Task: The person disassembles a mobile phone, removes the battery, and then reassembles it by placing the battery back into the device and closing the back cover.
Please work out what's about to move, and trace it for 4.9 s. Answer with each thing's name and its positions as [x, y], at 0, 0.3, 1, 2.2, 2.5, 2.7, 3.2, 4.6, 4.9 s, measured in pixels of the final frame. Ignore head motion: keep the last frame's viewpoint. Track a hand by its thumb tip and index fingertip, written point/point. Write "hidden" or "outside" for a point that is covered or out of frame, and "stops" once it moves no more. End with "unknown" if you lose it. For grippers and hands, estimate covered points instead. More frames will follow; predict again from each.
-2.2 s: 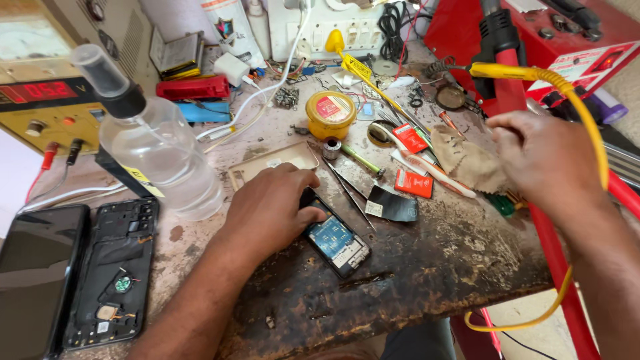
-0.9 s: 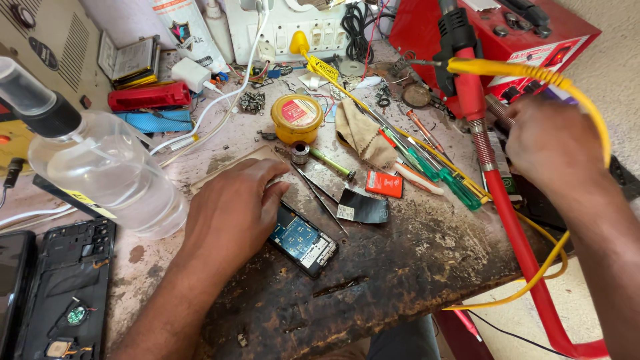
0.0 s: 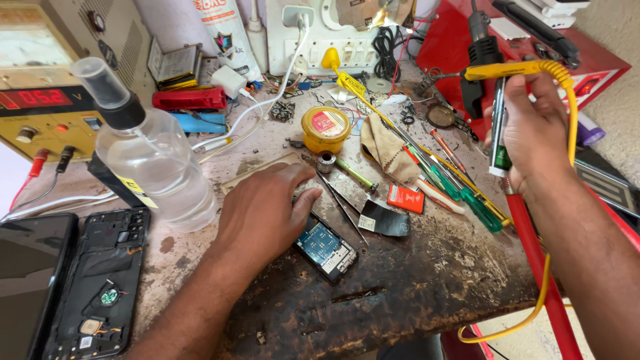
black, white and green glue tube: [499, 135] [485, 140] [360, 182] [337, 191] [368, 146] [383, 124] [382, 127] [396, 143] [372, 145]
small black glue cap: hidden hidden [308, 141] [290, 131] [299, 139] hidden hidden hidden hidden
small black phone with blue circuit board: [323, 246] [323, 246] [323, 246] [323, 246] [323, 246] [323, 246] [323, 246] [334, 237] [319, 234]
left hand: [318, 192]/[310, 174] [319, 191]/[310, 174] [324, 163]/[322, 138] [296, 149]/[306, 133] [302, 143]/[308, 128] [319, 153]/[315, 144] [306, 135]/[308, 148] [291, 230]/[320, 179] [292, 245]/[296, 154]
right hand: [511, 77]/[506, 83] [466, 101]/[476, 90] [397, 143]/[392, 140] [386, 195]/[361, 195] [412, 133]/[400, 139] [423, 106]/[399, 119] [359, 137]/[352, 118] [378, 152]/[371, 143] [351, 162]/[344, 144]

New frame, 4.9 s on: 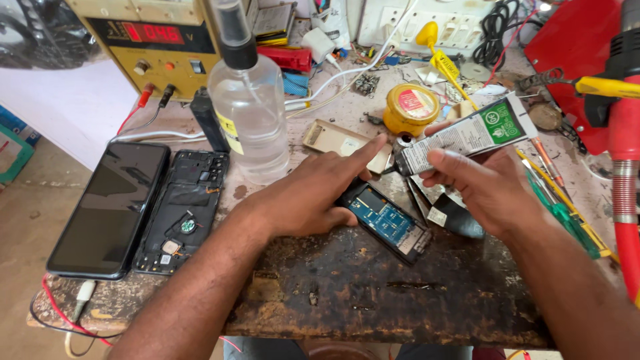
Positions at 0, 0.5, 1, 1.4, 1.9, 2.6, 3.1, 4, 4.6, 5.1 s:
black, white and green glue tube: [466, 137] [423, 173] [415, 176] [415, 178] [416, 180] [425, 171] [428, 168] [439, 172] [437, 176] [442, 183]
small black phone with blue circuit board: [384, 219] [372, 216] [367, 212] [366, 213] [367, 214] [368, 212] [368, 212] [368, 217] [368, 221] [367, 226]
left hand: [354, 223]/[380, 132] [336, 211]/[359, 129] [334, 208]/[354, 128] [335, 209]/[354, 129] [336, 210]/[355, 130] [337, 210]/[357, 131] [338, 210]/[357, 131] [338, 214]/[357, 135] [337, 217]/[356, 136] [335, 220]/[354, 139]
right hand: [437, 151]/[432, 131] [397, 188]/[397, 169] [388, 190]/[391, 171] [387, 192]/[390, 173] [387, 192]/[390, 173] [396, 181]/[401, 166] [401, 178]/[405, 163] [412, 180]/[416, 166] [407, 187]/[413, 170] [411, 194]/[415, 177]

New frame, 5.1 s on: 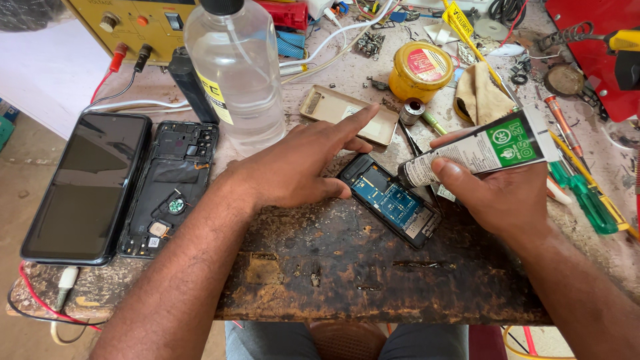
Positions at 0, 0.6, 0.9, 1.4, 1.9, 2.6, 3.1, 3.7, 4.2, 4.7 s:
black, white and green glue tube: [477, 151] [495, 160] [511, 169] [511, 181] [503, 183] [508, 171] [475, 177] [445, 157] [424, 144] [433, 147]
right hand: [439, 164]/[443, 144] [458, 173]/[465, 147] [471, 187]/[478, 157] [470, 199]/[475, 168] [466, 204]/[471, 166] [468, 192]/[473, 156] [438, 202]/[446, 169] [409, 183]/[410, 159] [387, 165]/[391, 145] [395, 167]/[398, 147]

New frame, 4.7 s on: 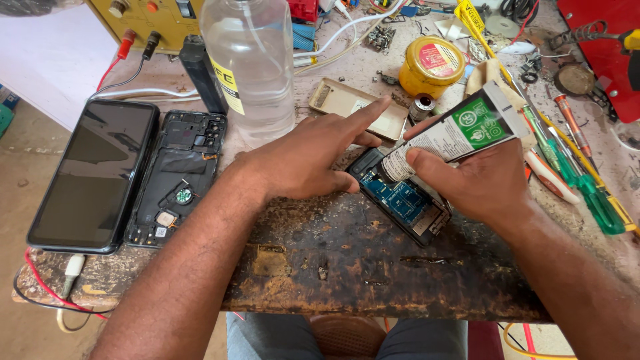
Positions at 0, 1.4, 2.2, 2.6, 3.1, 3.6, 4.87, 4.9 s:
black, white and green glue tube: [452, 136] [474, 139] [490, 176] [507, 185] [500, 187] [568, 127] [543, 120] [543, 120]
small black glue cap: hidden hidden hidden [364, 136] [371, 134] [402, 104] [425, 123] [425, 123]
left hand: [357, 190]/[384, 91] [333, 148]/[375, 105] [325, 158]/[357, 122] [361, 145]/[382, 125] [372, 145]/[382, 127] [407, 118]/[422, 95] [430, 135]/[440, 117] [430, 134]/[440, 117]
right hand: [412, 156]/[416, 136] [432, 159]/[437, 140] [447, 198]/[451, 173] [463, 203]/[465, 176] [458, 208]/[460, 181] [569, 136]/[532, 110] [561, 120]/[522, 108] [561, 120]/[522, 108]

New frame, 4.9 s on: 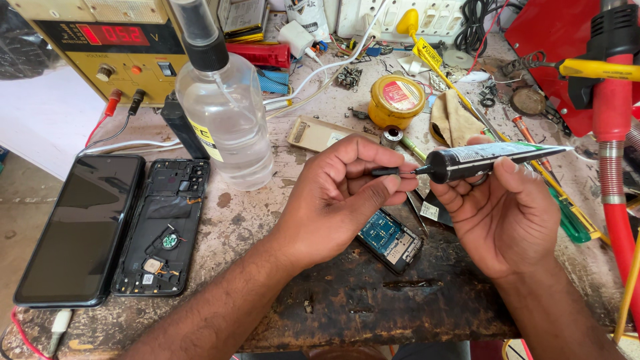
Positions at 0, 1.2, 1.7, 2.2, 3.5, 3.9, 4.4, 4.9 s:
black, white and green glue tube: [492, 159] [489, 176] [473, 208] [481, 223] [523, 185] [549, 187] stops
black sticker sheet with white label: [434, 210] [434, 210] [434, 210] [434, 210] [434, 210] [434, 210] [451, 219] [476, 175]
left hand: [391, 182]/[397, 166] [392, 181]/[398, 159] [390, 195]/[401, 173] [392, 190]/[401, 168] [427, 210]/[422, 143] [351, 153]/[353, 129] [369, 174]/[374, 151] [439, 255]/[415, 148]
right hand: [507, 159]/[473, 149] [522, 188]/[475, 156] [513, 187]/[469, 189] [557, 234]/[480, 205] [537, 195]/[521, 177] [478, 217]/[472, 186] [455, 225]/[459, 193] [513, 207]/[526, 198]

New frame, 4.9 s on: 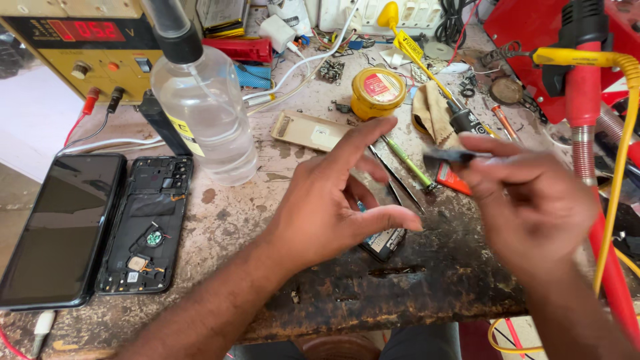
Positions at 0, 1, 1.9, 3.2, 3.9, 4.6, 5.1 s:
small black phone with blue circuit board: [380, 238] [380, 238] [380, 238] [380, 238] [380, 238] [380, 207] [379, 207]
black sticker sheet with white label: [452, 157] [377, 188] [380, 162] [370, 143] [375, 204] stops
left hand: [409, 223]/[386, 126] [368, 181]/[376, 175] [373, 170]/[367, 141] [362, 144]/[365, 125] [341, 168]/[350, 150] [324, 196]/[342, 178] [338, 216]/[357, 195]
right hand: [474, 177]/[485, 168] [402, 195]/[396, 192] [410, 134]/[404, 131] [428, 121]/[415, 133] [396, 193]/[385, 185] [390, 197]/[380, 189] [388, 198]/[380, 189]

